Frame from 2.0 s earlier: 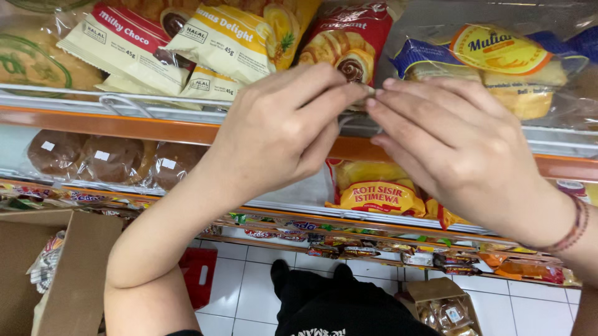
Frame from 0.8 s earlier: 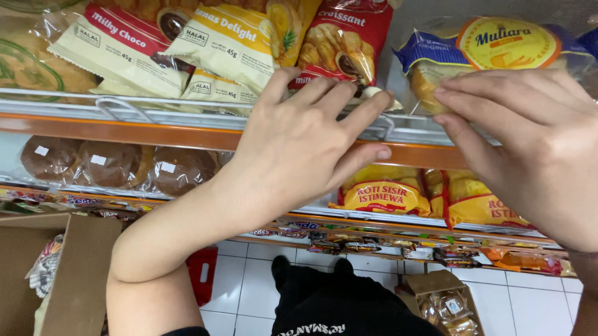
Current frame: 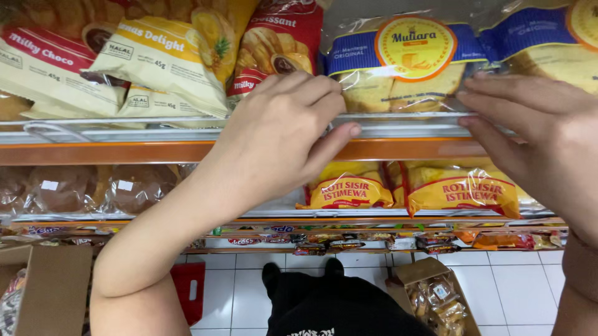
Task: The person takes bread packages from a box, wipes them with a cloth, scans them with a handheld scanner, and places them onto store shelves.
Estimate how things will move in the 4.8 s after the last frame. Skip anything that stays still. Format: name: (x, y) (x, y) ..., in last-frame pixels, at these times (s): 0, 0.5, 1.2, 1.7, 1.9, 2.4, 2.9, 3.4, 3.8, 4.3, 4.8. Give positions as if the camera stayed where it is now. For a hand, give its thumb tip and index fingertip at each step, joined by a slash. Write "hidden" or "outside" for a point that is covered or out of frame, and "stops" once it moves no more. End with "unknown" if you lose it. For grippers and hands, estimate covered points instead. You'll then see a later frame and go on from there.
purple Deli croissant packet: hidden hidden (24, 280) (24, 280) (24, 280) (24, 280) (24, 280) (24, 280) (24, 280) (19, 285) outside
left hand: (354, 129)/(332, 112) (358, 131)/(351, 100) (142, 313)/(132, 300) outside outside outside outside outside outside outside outside
right hand: (464, 114)/(466, 89) (475, 124)/(483, 105) (174, 295)/(179, 280) (11, 315)/(2, 318) outside outside outside outside outside (36, 287)/(46, 262) outside

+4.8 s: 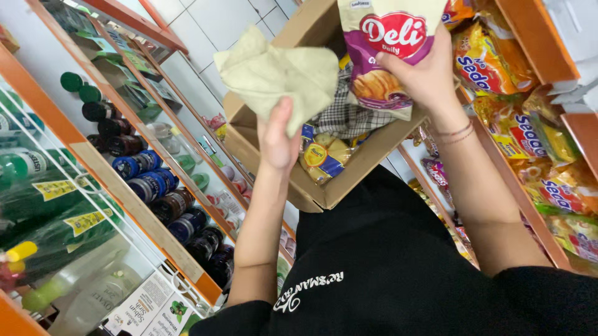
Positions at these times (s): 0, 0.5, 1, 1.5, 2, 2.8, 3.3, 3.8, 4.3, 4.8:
purple Deli croissant packet: (388, 51) (407, 89) (425, 78) (444, 49) (469, 62) (450, 83) (420, 90) (427, 89) (439, 50) (474, 56)
pale green cloth: (278, 77) (394, 80) (385, 102) (432, 98) (355, 102) (397, 141) (447, 83) (435, 111) (452, 111) (375, 118)
left hand: (284, 100)/(280, 68) (406, 99)/(395, 39) (376, 131)/(383, 83) (421, 141)/(452, 109) (335, 118)/(350, 87) (380, 138)/(382, 104) (402, 81)/(374, 31) (382, 120)/(403, 78) (410, 142)/(453, 109) (339, 154)/(369, 136)
right hand: (378, 55)/(402, 17) (429, 88)/(388, 66) (499, 64)/(429, 35) (511, 56)/(462, 15) (588, 47)/(527, 9) (502, 50)/(459, 27) (440, 88)/(394, 69) (478, 66)/(415, 55) (490, 56)/(434, 32) (582, 20)/outside

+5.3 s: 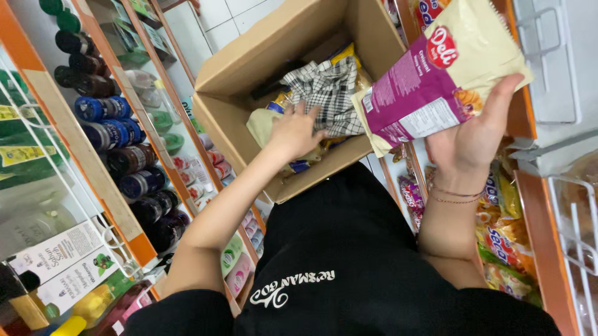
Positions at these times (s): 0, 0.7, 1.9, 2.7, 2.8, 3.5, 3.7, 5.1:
purple Deli croissant packet: (435, 82) (431, 82) (430, 62) (414, 66) (415, 62) (404, 55) (425, 73) (459, 201)
black and white checkered cloth: (327, 93) (360, 44) (299, 122) (339, 155) (344, 136) (363, 121) (352, 133) (355, 88)
left hand: (327, 138)/(322, 102) (344, 83)/(337, 18) (276, 108)/(328, 92) (323, 175)/(327, 166) (331, 162)/(327, 155) (351, 150)/(342, 140) (333, 153)/(321, 151) (366, 155)/(372, 160)
right hand: (520, 76)/(480, 38) (490, 80)/(453, 45) (558, 50)/(522, 10) (459, 41)/(425, 25) (449, 56)/(409, 40) (447, 71)/(389, 58) (513, 65)/(462, 22) (529, 235)/(514, 198)

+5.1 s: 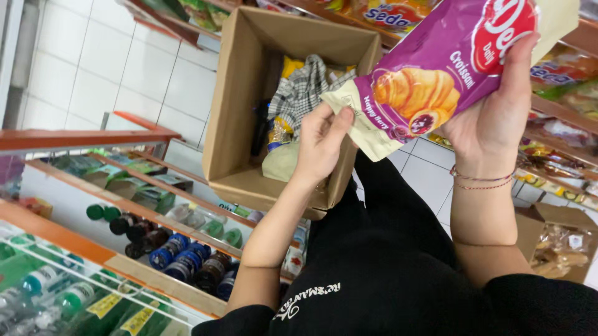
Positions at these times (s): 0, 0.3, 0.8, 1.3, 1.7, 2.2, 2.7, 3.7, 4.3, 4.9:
purple Deli croissant packet: (448, 75) (532, 88) outside hidden hidden hidden hidden hidden hidden hidden
left hand: (347, 113)/(357, 113) (384, 125)/(393, 129) (571, 182)/outside outside unknown
right hand: (534, 41)/(489, 28) outside outside unknown

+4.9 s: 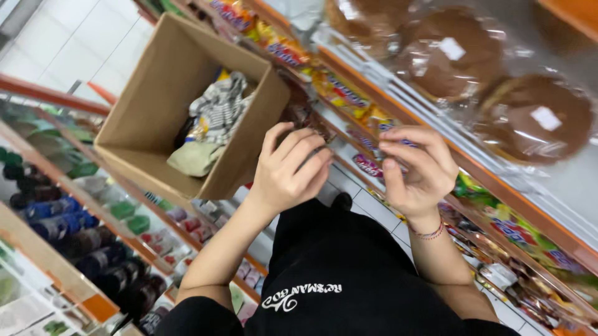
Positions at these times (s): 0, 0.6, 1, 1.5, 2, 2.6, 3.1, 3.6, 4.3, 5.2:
yellow Roti Kasur bread bag: (224, 77) (224, 77) (240, 84) (210, 74) (174, 45) (159, 79) (178, 84) (180, 92) (200, 81) (286, 102)
left hand: (326, 161)/(328, 152) (211, 85)/(213, 81) (242, 91)/(237, 88) (210, 86)/(198, 72) (158, 59)/(139, 52) (84, 58)/(120, 49) (106, 68)/(137, 61) (149, 65)/(159, 45) (136, 36)/(156, 34) (229, 122)/(237, 98)
right hand: (384, 153)/(385, 143) (211, 68)/(204, 60) (216, 78)/(214, 70) (214, 74)/(214, 63) (221, 64)/(223, 37) (218, 89)/(223, 83) (245, 73)/(242, 88) (223, 74)/(230, 91) (226, 109)/(256, 73) (279, 117)/(318, 97)

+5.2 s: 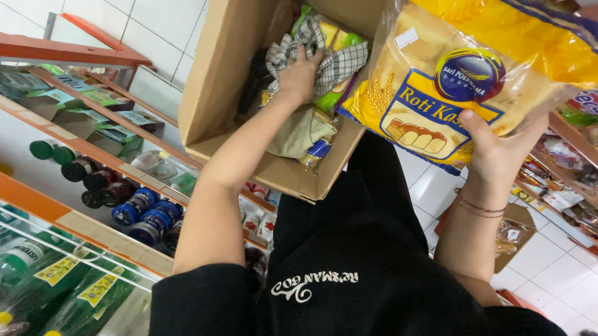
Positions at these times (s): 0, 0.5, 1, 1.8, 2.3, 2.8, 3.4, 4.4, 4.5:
black and white checkered cloth: (316, 61) (303, 27) (435, 70) (441, 142) (464, 135) (535, 233) (536, 229) (333, 84) (333, 84)
yellow Roti Kasur bread bag: (462, 79) (461, 72) (401, 84) outside outside hidden hidden hidden hidden
left hand: (314, 82)/(321, 46) (286, 46)/(282, 13) (448, 141)/(475, 97) (467, 182)/(465, 158) (535, 265)/(532, 208) (555, 286)/outside (568, 288)/outside (287, 71)/(285, 65) (268, 86)/(263, 78)
right hand: (466, 111)/(529, 75) (468, 107)/(528, 63) (477, 117)/(457, 84) outside outside unknown

